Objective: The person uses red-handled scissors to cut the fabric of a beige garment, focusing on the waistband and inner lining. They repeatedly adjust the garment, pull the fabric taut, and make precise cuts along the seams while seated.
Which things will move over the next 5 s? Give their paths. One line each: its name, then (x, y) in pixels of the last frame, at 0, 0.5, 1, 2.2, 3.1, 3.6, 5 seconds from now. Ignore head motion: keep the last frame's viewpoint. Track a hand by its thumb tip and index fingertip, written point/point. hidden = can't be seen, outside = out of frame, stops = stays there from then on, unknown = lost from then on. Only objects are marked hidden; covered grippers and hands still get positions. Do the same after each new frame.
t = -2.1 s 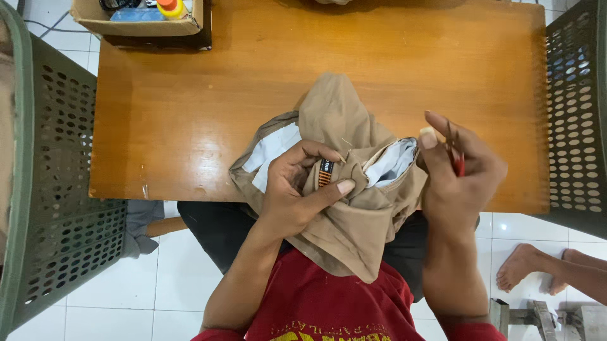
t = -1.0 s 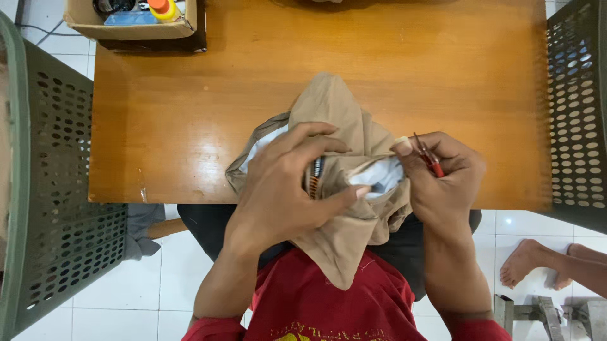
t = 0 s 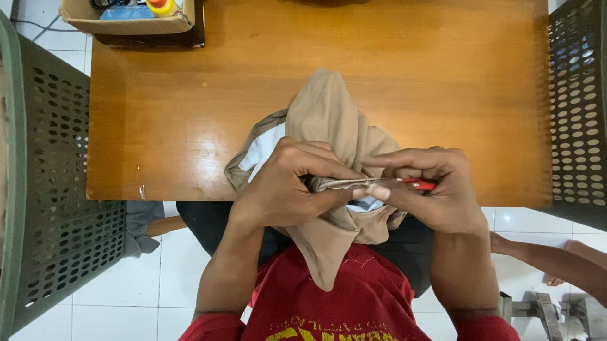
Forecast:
beige garment with white lining: (332, 183) (334, 184) (332, 182) (336, 171) (334, 176) (334, 179) (339, 177)
red-handled thread snips: (408, 183) (398, 177) (393, 168) (453, 218) (411, 191) (435, 168) (425, 179)
left hand: (365, 194)/(368, 184) (362, 194)/(364, 184) (366, 188)/(347, 195) (369, 173)/(367, 168) (371, 183)/(373, 168) (370, 186)/(371, 174) (338, 188)/(343, 179)
right hand: (372, 189)/(367, 162) (372, 180)/(375, 177) (378, 168)/(385, 168) (448, 225)/(433, 205) (393, 183)/(401, 177) (440, 172)/(428, 162) (377, 177)/(386, 173)

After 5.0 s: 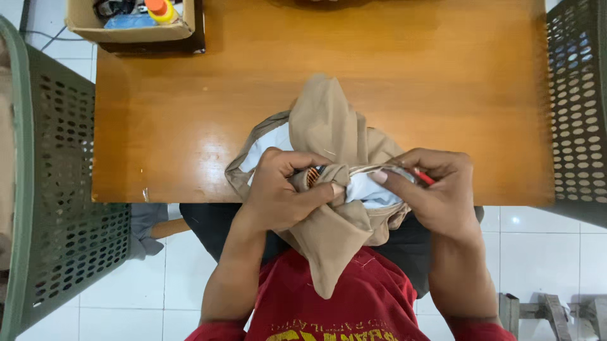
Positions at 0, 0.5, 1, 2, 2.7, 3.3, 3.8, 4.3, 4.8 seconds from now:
beige garment with white lining: (334, 175) (344, 167) (353, 168) (342, 175) (339, 167) (343, 168) (339, 166) (340, 166) (339, 171)
red-handled thread snips: (420, 175) (421, 159) (382, 194) (411, 173) (409, 195) (417, 177) (421, 174) (431, 193) (418, 205)
left hand: (333, 186)/(338, 177) (353, 181)/(341, 185) (361, 176)/(362, 164) (367, 191)/(349, 156) (358, 178)/(336, 151) (364, 178)/(341, 150) (356, 175)/(336, 153) (360, 171)/(351, 154) (358, 173)/(343, 150)
right hand: (373, 175)/(381, 171) (382, 145)/(401, 137) (374, 176)/(380, 166) (376, 165)/(378, 179) (381, 164)/(383, 179) (362, 159)/(368, 158) (379, 162)/(382, 164) (416, 189)/(417, 185) (401, 204)/(407, 203)

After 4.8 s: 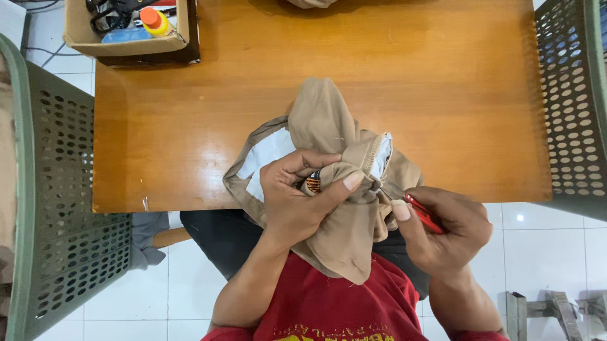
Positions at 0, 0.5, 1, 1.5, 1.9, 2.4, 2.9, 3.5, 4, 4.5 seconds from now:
red-handled thread snips: (412, 205) (406, 200) (406, 197) (410, 203) (414, 204) (404, 198) (399, 199) (397, 204) (396, 206) (398, 209)
left hand: (351, 175)/(336, 153) (352, 177)/(336, 154) (353, 171)/(336, 151) (355, 174)/(338, 153) (351, 172)/(336, 152) (349, 177)/(337, 154) (349, 176)/(343, 155) (349, 179)/(343, 162) (348, 183)/(343, 167) (348, 184)/(343, 168)
right hand: (395, 204)/(401, 203) (392, 195)/(400, 201) (393, 192)/(397, 198) (398, 190)/(399, 204) (399, 196)/(406, 201) (389, 197)/(396, 201) (382, 195)/(388, 196) (381, 202)/(391, 197) (377, 205)/(389, 197) (379, 207)/(391, 200)

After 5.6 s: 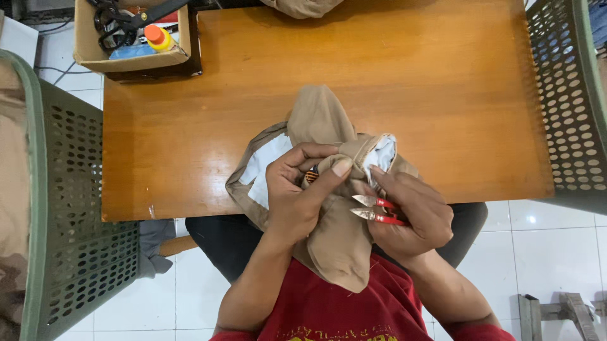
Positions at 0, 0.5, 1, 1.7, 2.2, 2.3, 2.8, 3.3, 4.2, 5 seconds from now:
beige garment with white lining: (330, 165) (328, 173) (318, 169) (329, 180) (333, 189) stops
red-handled thread snips: (378, 209) (390, 180) (410, 182) (399, 198) (398, 195) (398, 195) (401, 198) (400, 196) (398, 197) (417, 198)
left hand: (346, 166)/(335, 152) (347, 182)/(348, 152) (334, 171)/(332, 155) (349, 173)/(345, 154) (355, 179)/(350, 166) (355, 180)/(351, 167) (353, 179)/(353, 168) (354, 179)/(351, 166) (355, 180)/(350, 167) (360, 182)/(353, 167)
right hand: (362, 181)/(372, 176) (360, 170)/(361, 174) (373, 169)/(378, 182) (385, 202)/(391, 192) (384, 194)/(391, 195) (385, 194)/(392, 196) (386, 185)/(389, 198) (385, 190)/(393, 194) (385, 187)/(392, 201) (380, 205)/(399, 173)

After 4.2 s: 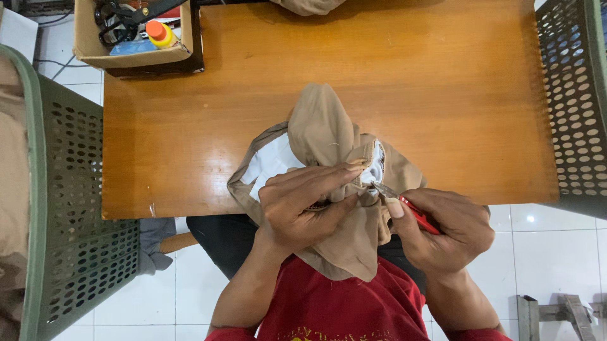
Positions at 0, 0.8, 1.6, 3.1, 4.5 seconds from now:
beige garment with white lining: (338, 194) (341, 194) (325, 173) (334, 183) (333, 196)
red-handled thread snips: (405, 204) (423, 205) (431, 284) (468, 167) (408, 210)
left hand: (362, 187)/(357, 174) (366, 189)/(360, 173) (341, 174)/(341, 154) (371, 190)/(361, 190) (373, 205)/(366, 204)
right hand: (392, 194)/(399, 208) (385, 211)/(405, 178) (420, 316)/(412, 293) (385, 199)/(440, 192) (397, 211)/(401, 190)

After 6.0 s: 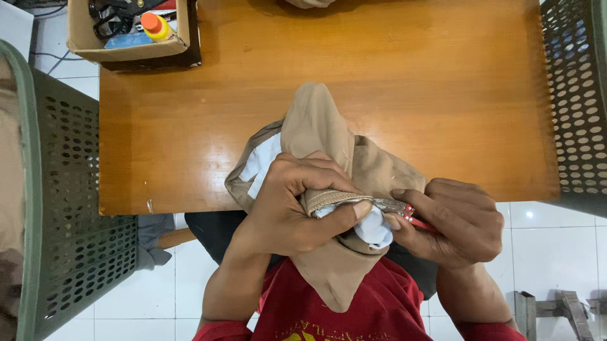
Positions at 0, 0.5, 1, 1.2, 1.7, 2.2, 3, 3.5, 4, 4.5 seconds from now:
beige garment with white lining: (328, 197) (328, 195) (325, 181) (321, 177) (321, 178) (338, 187) (333, 181) (344, 198) (331, 214) (322, 192)
red-handled thread snips: (404, 211) (416, 217) (429, 250) (426, 303) (481, 180) (454, 197) (467, 189) (412, 209) (429, 208) (419, 212)
left hand: (370, 206)/(361, 206) (367, 202)/(361, 202) (348, 186)/(344, 184) (346, 175)/(345, 177) (350, 171)/(349, 169) (370, 176)/(364, 174) (352, 157)/(352, 149) (338, 167)/(334, 163) (341, 234)/(325, 214) (282, 186)/(296, 179)
right hand: (389, 216)/(402, 195) (402, 218)/(408, 197) (408, 257)/(399, 226) (427, 330)/(405, 305) (462, 182)/(439, 205) (390, 201)/(406, 185) (426, 166)/(416, 173) (371, 200)/(376, 187) (390, 209)/(401, 218) (363, 205)/(382, 206)

